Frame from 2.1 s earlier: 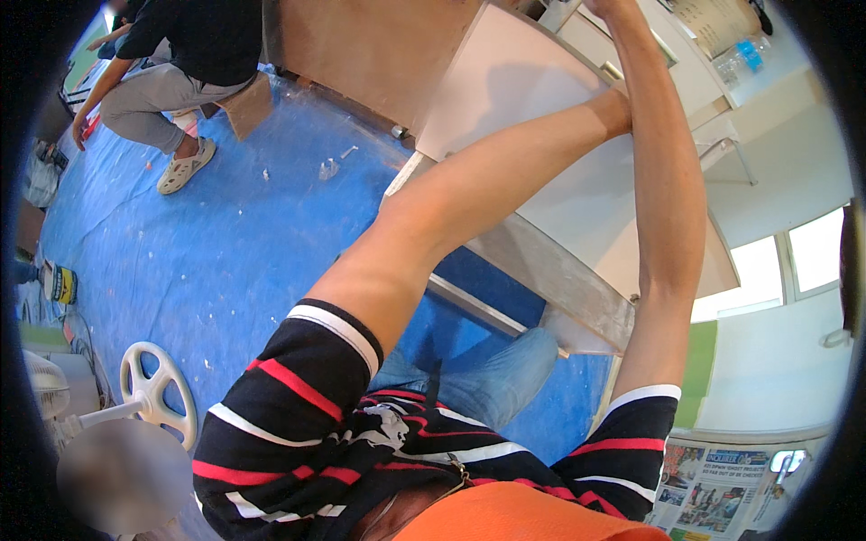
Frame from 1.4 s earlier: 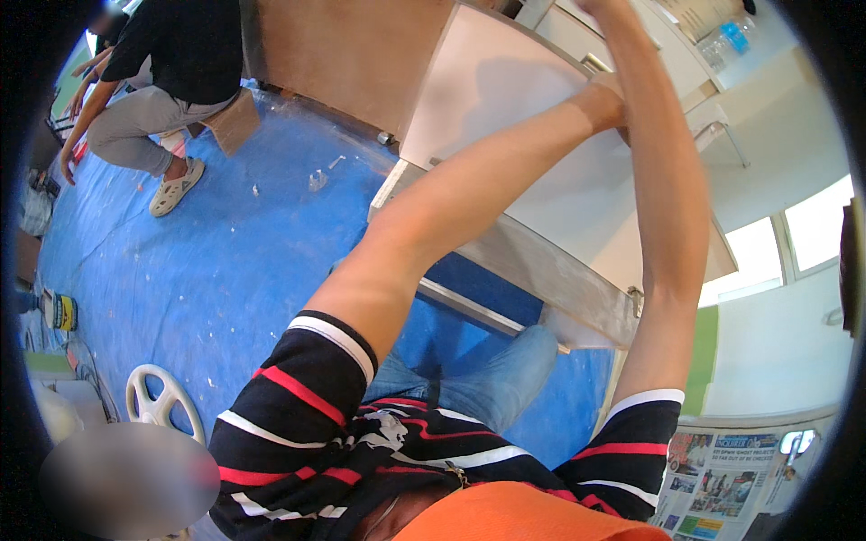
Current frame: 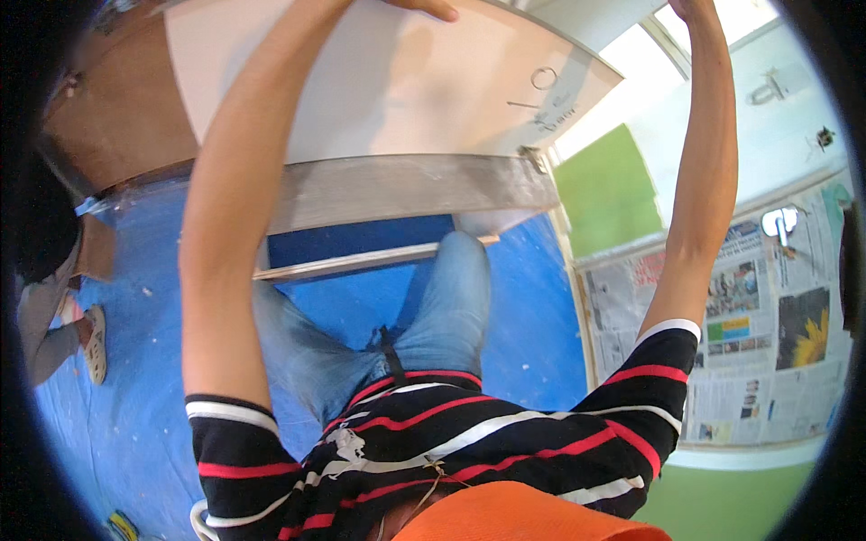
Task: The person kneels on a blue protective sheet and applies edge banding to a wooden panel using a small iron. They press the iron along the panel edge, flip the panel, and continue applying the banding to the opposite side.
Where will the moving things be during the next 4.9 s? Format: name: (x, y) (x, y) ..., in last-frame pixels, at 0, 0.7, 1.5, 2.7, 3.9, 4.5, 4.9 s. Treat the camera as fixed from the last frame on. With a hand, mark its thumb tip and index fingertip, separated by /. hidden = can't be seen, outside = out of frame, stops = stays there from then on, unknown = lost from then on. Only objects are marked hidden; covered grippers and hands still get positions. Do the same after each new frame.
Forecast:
cabinet door panel (white and wood-grain faces, with hinges): (392, 81) (395, 103) (399, 92) (405, 84) (381, 79) (378, 83) (372, 87)
long metal file with wooden handle: hidden (656, 45) (661, 64) (617, 43) outside outside outside
left hand: (443, 22)/outside (442, 22)/outside (438, 20)/outside (439, 17)/outside outside outside outside

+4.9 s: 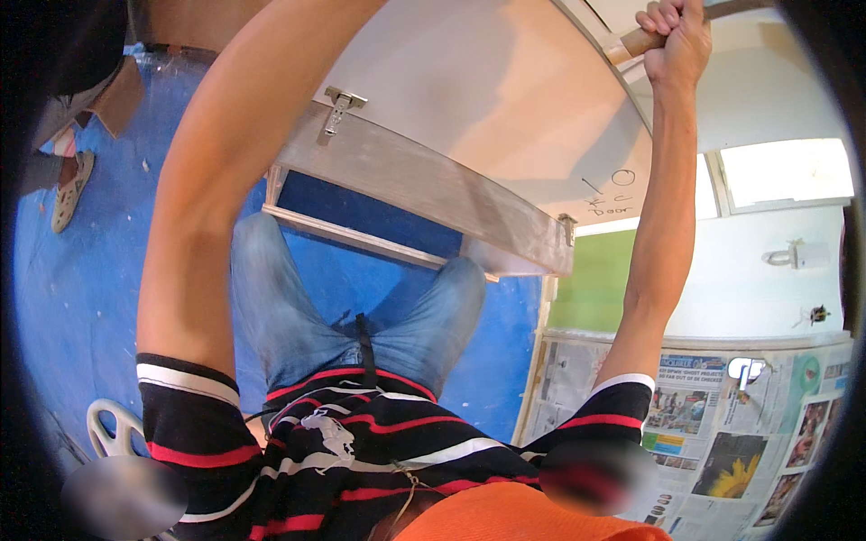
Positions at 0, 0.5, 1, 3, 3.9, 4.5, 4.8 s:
cabinet door panel (white and wood-grain faces, with hinges): (480, 95) (485, 100) (472, 95) (481, 116) (493, 119) (514, 156) (540, 152)
long metal file with wooden handle: (683, 24) outside outside (473, 322) stops
left hand: outside outside outside outside outside outside (476, 32)/(489, 14)
right hand: outside/(685, 10) outside unknown

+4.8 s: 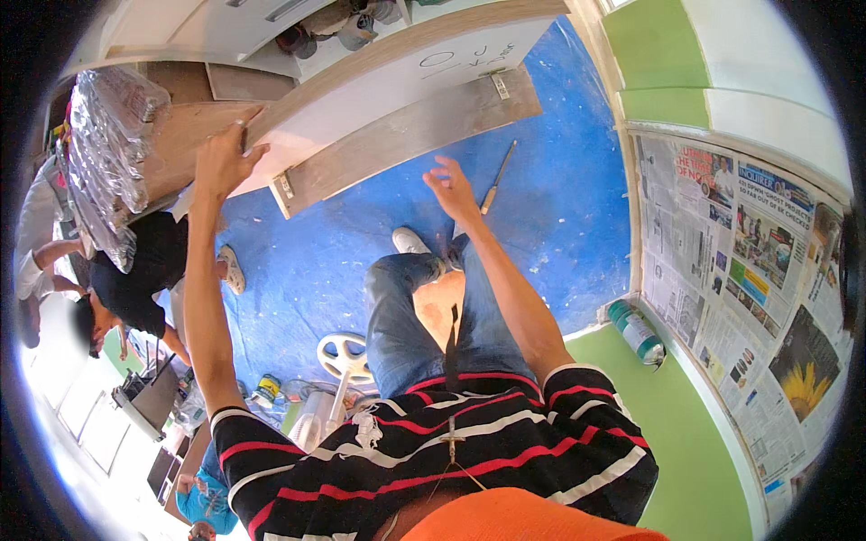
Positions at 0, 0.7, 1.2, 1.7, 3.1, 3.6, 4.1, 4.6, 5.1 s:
cabinet door panel (white and wood-grain faces, with hinges): (386, 92) (355, 88) (368, 106) (395, 148) (413, 142) (405, 153) (395, 153) (388, 154) (408, 154)
left hand: (263, 146)/(253, 112) (281, 81)/(261, 61) (282, 119)/(261, 99) (330, 138)/(316, 109) (341, 119)/(323, 104) (340, 117)/(320, 100) (349, 111)/(331, 97) (349, 110)/(332, 96) (348, 138)/(327, 124)
right hand: (424, 175)/(437, 156) (425, 108)/(424, 110) (440, 123)/(429, 124) (465, 184)/(454, 181) (541, 173)/(548, 166) (388, 235)/(400, 229) (318, 241)/(337, 228) (384, 245)/(394, 231) (441, 199)/(436, 189)

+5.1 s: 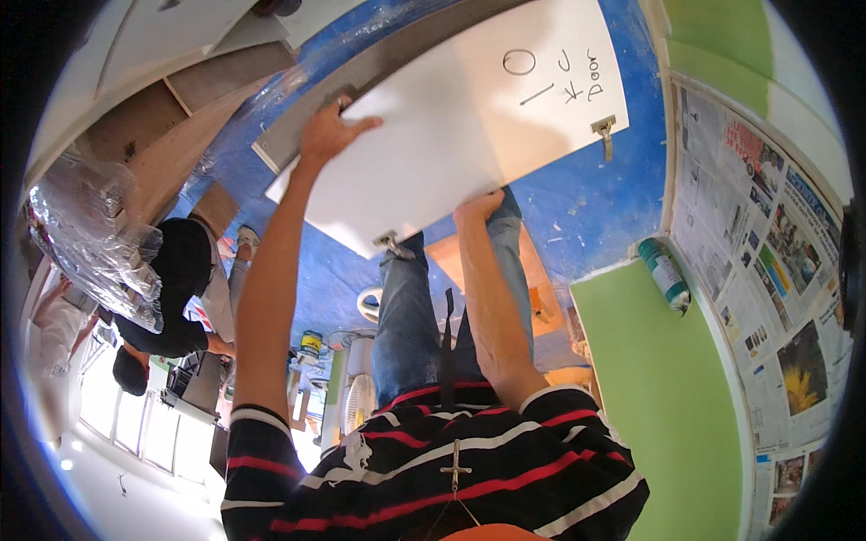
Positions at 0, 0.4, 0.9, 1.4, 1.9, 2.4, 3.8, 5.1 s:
cabinet door panel (white and wood-grain faces, with hinges): (453, 128) (465, 150) (448, 95) (434, 89) (363, 111) (373, 50) (387, 56) (457, 117)
left hand: (380, 123)/(344, 102) (388, 162)/(343, 135) (335, 207)/(279, 193) (348, 205)/(294, 194) (285, 228)/(238, 216) (263, 248)/(227, 234) (275, 206)/(254, 183) (383, 247)/(388, 206)
right hand: (494, 175)/(485, 160) (508, 199)/(498, 175) (475, 126)/(459, 103) (473, 104)/(450, 79) (461, 79)/(434, 56) (374, 0)/outside (366, 21)/(344, 21) (453, 154)/(437, 150)

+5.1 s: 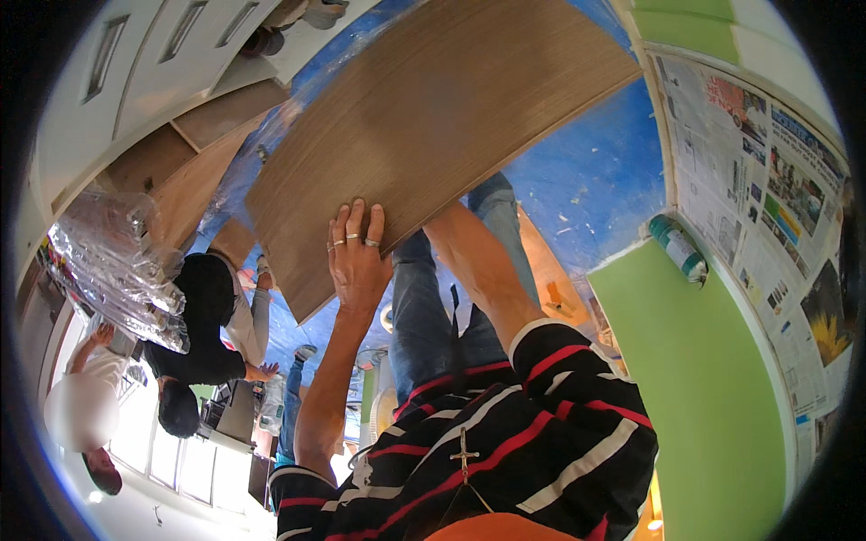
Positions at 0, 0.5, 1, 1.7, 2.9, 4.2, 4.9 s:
cabinet door panel (white and wood-grain faces, with hinges): (433, 122) (437, 128) (442, 148) (445, 153) (423, 123) (411, 103) (390, 105)
long metal file with wooden handle: (530, 127) (530, 127) (530, 127) (530, 127) (530, 127) (530, 127) (533, 97)
left hand: (380, 246)/(377, 207) (389, 231)/(385, 200) (410, 225)/(403, 197) (343, 86)/(325, 90) (348, 74)/(334, 70) (441, 68)/(438, 44) (478, 75)/(481, 48)
right hand: (440, 158)/(426, 157) (451, 146)/(434, 141) (474, 146)/(456, 136) (482, 146)/(462, 132) (505, 144)/(487, 119) (484, 147)/(481, 148) (503, 133)/(516, 132)

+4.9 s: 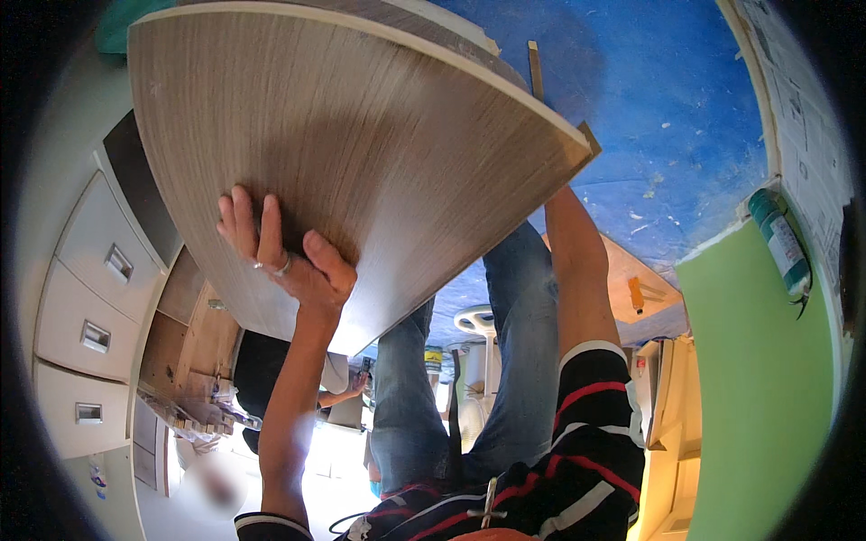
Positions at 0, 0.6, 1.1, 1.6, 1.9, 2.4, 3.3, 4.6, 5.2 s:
cabinet door panel (white and wood-grain faces, with hinges): (352, 156) (333, 147) stops
long metal file with wooden handle: (537, 78) (625, 192) (626, 214) (610, 252) (598, 271) (582, 264) (531, 300) (470, 324) (478, 373)
left hand: (313, 232)/(272, 195) (315, 206)/(278, 173) (322, 194)/(283, 160) (326, 193)/(286, 159) (327, 192)/(284, 156) (364, 256)/(333, 215) (346, 304)/(336, 268) (354, 306)/(347, 260) (358, 310)/(353, 291)
right hand: (526, 123)/(546, 115) (605, 178)/(598, 171) (645, 211)/(629, 193) (625, 239)/(615, 220) (613, 253)/(604, 231) (596, 251)/(586, 234) (528, 277)/(524, 263) (475, 309)/(470, 286) (488, 363)/(485, 354)

